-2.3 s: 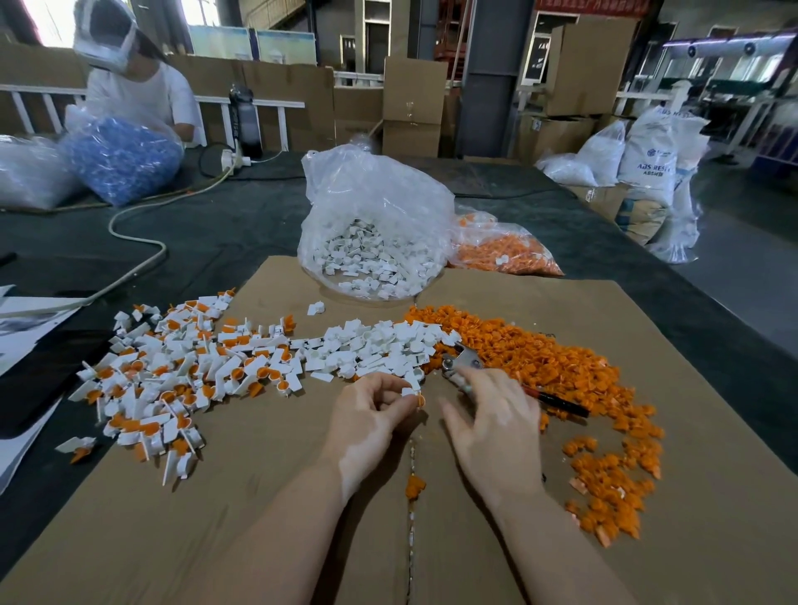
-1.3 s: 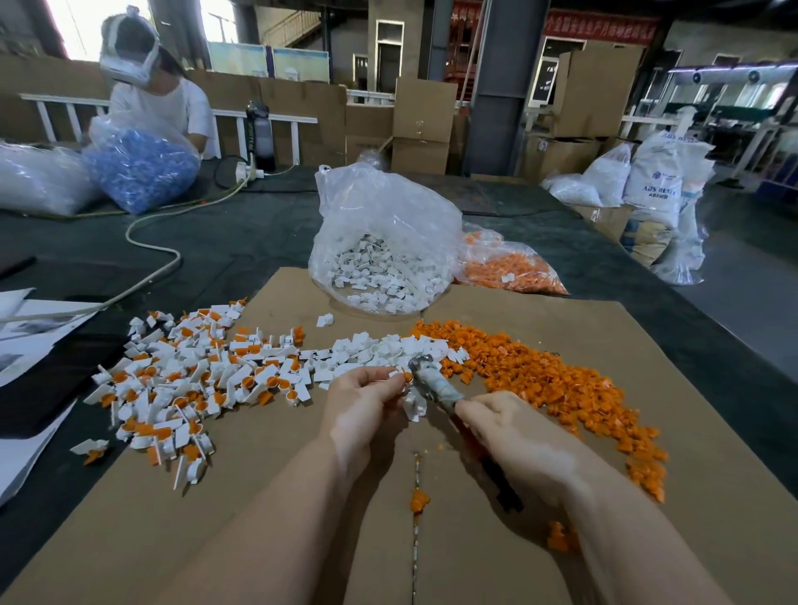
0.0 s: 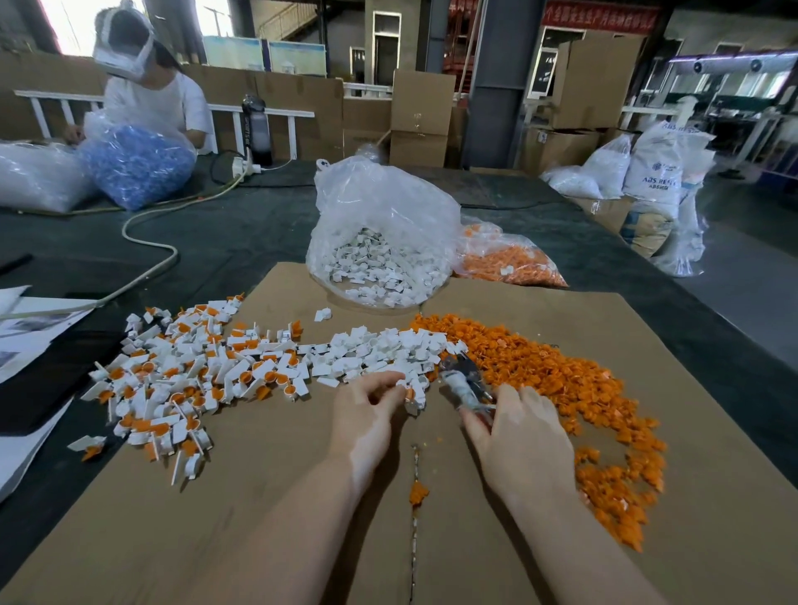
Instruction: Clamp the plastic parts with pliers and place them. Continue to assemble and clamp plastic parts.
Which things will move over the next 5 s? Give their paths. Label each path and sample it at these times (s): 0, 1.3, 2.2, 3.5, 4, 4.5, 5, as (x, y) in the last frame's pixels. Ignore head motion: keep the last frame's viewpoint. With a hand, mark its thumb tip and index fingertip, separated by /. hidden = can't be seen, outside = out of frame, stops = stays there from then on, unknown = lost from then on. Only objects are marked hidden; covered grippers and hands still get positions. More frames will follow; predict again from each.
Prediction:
pliers with red and black handles: (476, 399) (498, 402) stops
white clip with orange insert: (407, 390) (421, 409) (302, 383) stops
small white plastic clip: hidden hidden (408, 397) (421, 401) (420, 402) (423, 401) (426, 405)
left hand: (403, 381)/(406, 372) (419, 408)/(428, 395) (400, 387)/(414, 367) (420, 395)/(421, 404) (410, 395)/(415, 398) (422, 403)/(425, 407) (428, 412)/(432, 417)
right hand: (463, 398)/(491, 392) (433, 416)/(434, 413) (535, 406)/(515, 399) (448, 406)/(444, 402) (437, 430)/(444, 429) (433, 419)/(442, 430) (434, 421)/(445, 431)

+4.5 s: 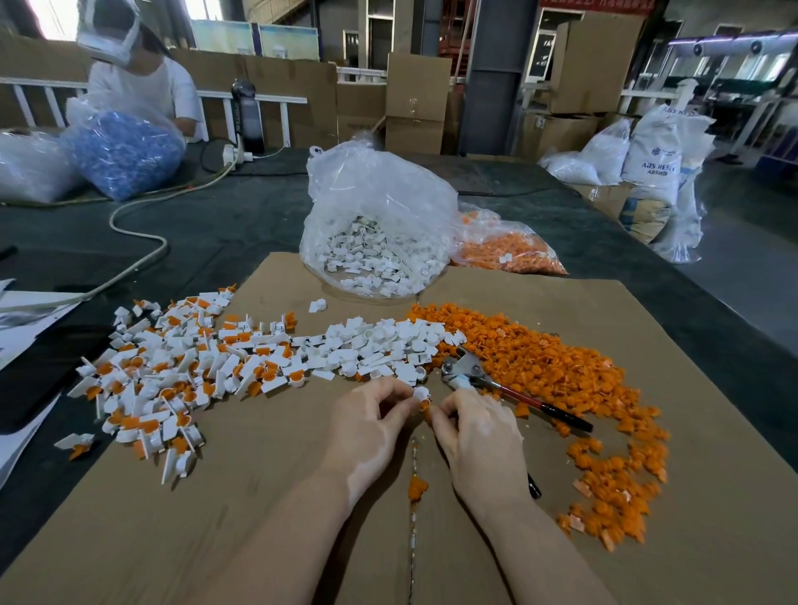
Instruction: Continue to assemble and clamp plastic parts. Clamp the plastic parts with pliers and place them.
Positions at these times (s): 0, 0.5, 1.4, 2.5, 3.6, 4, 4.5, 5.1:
pliers with red and black handles: (499, 392) (499, 392) (499, 392) (486, 386) (447, 410) (457, 394) (492, 392) (492, 392)
small white plastic clip: (420, 393) (423, 398) (418, 398) (406, 384) (391, 363) (384, 369) (411, 394) (412, 402)
small orange plastic insert: (425, 405) (425, 405) (426, 405) (414, 389) hidden hidden (411, 403) (415, 408)
left hand: (419, 396)/(423, 400) (426, 405)/(429, 409) (420, 397)/(426, 390) (413, 381)/(407, 373) (396, 367)/(393, 355) (390, 369)/(387, 358) (404, 385)/(416, 370) (421, 415)/(425, 385)
right hand: (430, 412)/(440, 423) (432, 413)/(444, 424) (427, 409)/(422, 388) (479, 382)/(504, 379) (420, 381)/(445, 420) (438, 383)/(463, 390) (435, 409)/(437, 384) (422, 409)/(418, 400)

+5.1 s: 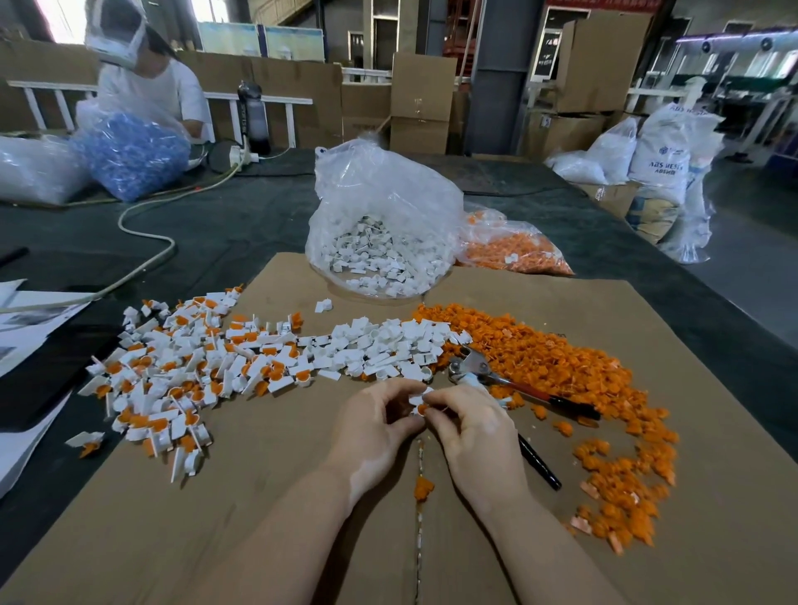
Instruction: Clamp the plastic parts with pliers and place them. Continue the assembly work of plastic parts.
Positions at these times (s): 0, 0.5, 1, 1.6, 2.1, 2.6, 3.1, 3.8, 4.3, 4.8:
small white plastic clip: (418, 402) (356, 385) (307, 382) stops
small orange plastic insert: (421, 408) (361, 386) (339, 386) (313, 385) stops
small white plastic clip: hidden hidden hidden hidden (419, 384) (418, 397) (417, 404) (411, 392) (415, 394) (422, 405)
flat white plastic piece: hidden (422, 404) (413, 424) (409, 479) stops
left hand: (427, 415)/(431, 385) (366, 380)/(370, 375) (350, 379)/(355, 364) (403, 379)/(417, 358) (410, 389)/(423, 357) (414, 389)/(416, 388) (410, 390)/(420, 385) (412, 389)/(412, 392) (415, 398)/(417, 390) (424, 409)/(426, 406)
right hand: (428, 409)/(424, 400) (446, 404)/(440, 399) (445, 431)/(416, 418) (443, 435)/(423, 433) (510, 413)/(499, 396) (545, 410)/(533, 400) (462, 391)/(455, 388) (430, 402)/(432, 398) (422, 405)/(434, 421) (427, 410)/(440, 428)

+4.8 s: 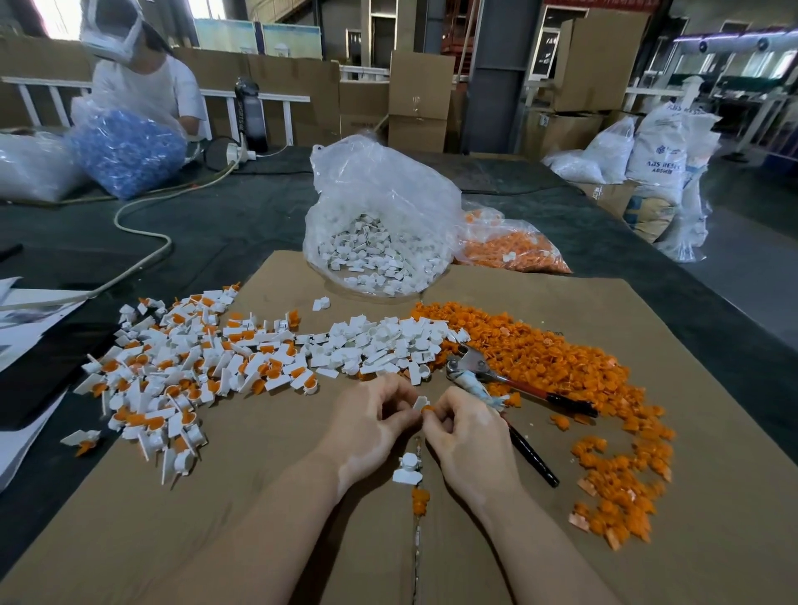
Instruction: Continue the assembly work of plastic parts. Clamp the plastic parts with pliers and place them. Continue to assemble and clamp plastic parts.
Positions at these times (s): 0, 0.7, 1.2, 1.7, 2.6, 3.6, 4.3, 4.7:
pliers with red and black handles: (501, 395) (501, 395) (501, 395) (495, 395) (444, 407) (494, 395) (503, 397) (503, 397)
small white plastic clip: (420, 403) (411, 394) (411, 393) (413, 381) (382, 359) (399, 377) (419, 396) (414, 407)
small orange plastic insert: (426, 408) (419, 400) (420, 400) (420, 385) hidden (405, 382) (423, 405) (383, 400)
left hand: (421, 407)/(424, 404) (409, 394)/(421, 382) (417, 391)/(421, 383) (419, 379)/(418, 371) (390, 360)/(389, 352) (397, 367)/(411, 352) (419, 416)/(428, 380) (425, 408)/(435, 389)
right hand: (425, 408)/(438, 426) (416, 402)/(413, 380) (416, 404)/(413, 383) (486, 398)/(519, 367) (434, 385)/(439, 423) (478, 398)/(508, 374) (429, 400)/(427, 400) (420, 405)/(420, 403)

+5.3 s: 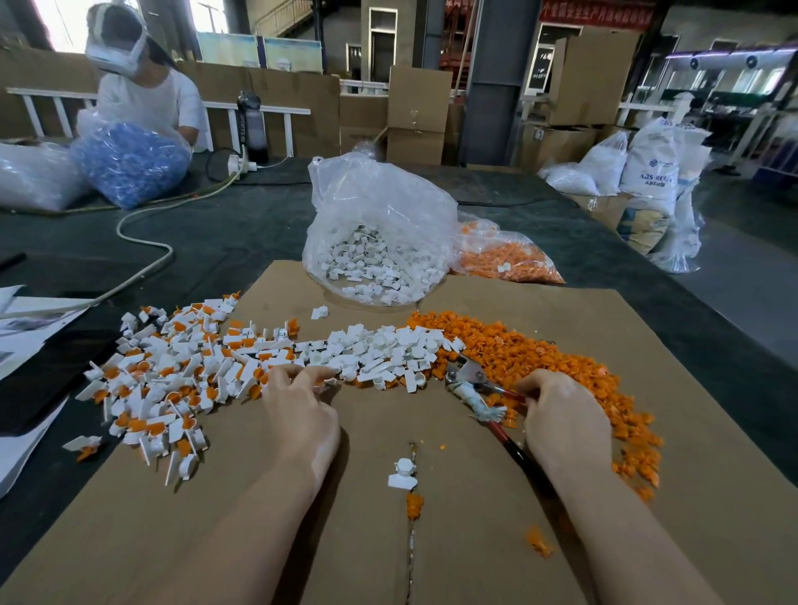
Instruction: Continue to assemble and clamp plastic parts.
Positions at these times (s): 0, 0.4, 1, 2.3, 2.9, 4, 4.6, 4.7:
pliers with red and black handles: (496, 407) (496, 407) (496, 407) (496, 407) (496, 407) (496, 407) (496, 407) (483, 392)
small orange plastic insert: (319, 398) (278, 393) stops
small white plastic clip: hidden hidden (422, 403) (408, 408) (406, 402) stops
left hand: (305, 397)/(329, 365) (367, 386)/(385, 370) (426, 401)/(422, 386) (415, 415)/(408, 414) (408, 402)/(414, 393) (414, 406)/(416, 397) stops
right hand: (538, 392)/(517, 377) (508, 403)/(492, 391) (434, 398)/(434, 391) (418, 424)/(434, 432) (414, 415)/(408, 389) (411, 416)/(409, 398) (434, 411)/(445, 385) (459, 395)/(485, 369)

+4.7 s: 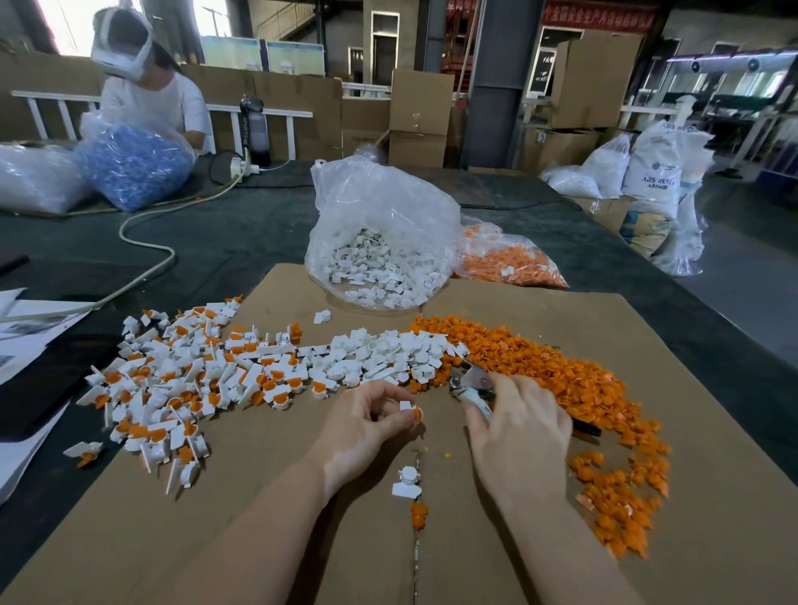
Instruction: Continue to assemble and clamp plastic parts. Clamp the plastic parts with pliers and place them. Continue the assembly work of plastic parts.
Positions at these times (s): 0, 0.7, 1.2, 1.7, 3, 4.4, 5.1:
pliers with red and black handles: (489, 399) (484, 391) (452, 418) (453, 416) (508, 408) stops
small white plastic clip: (408, 407) (396, 371) (389, 368) (394, 371) (408, 409) hidden hidden
small orange plastic insert: (416, 414) (408, 382) hidden hidden (408, 418) hidden hidden
left hand: (417, 412)/(415, 404) (409, 374)/(407, 367) (397, 371)/(397, 364) (400, 373)/(401, 366) (425, 428)/(424, 397) (298, 383)/(300, 359) (405, 395)/(415, 374)
right hand: (464, 402)/(490, 375) (473, 381)/(493, 410) (445, 398)/(442, 439) (431, 396)/(448, 427) (416, 411)/(413, 414) (439, 408)/(427, 400) (445, 408)/(432, 399)

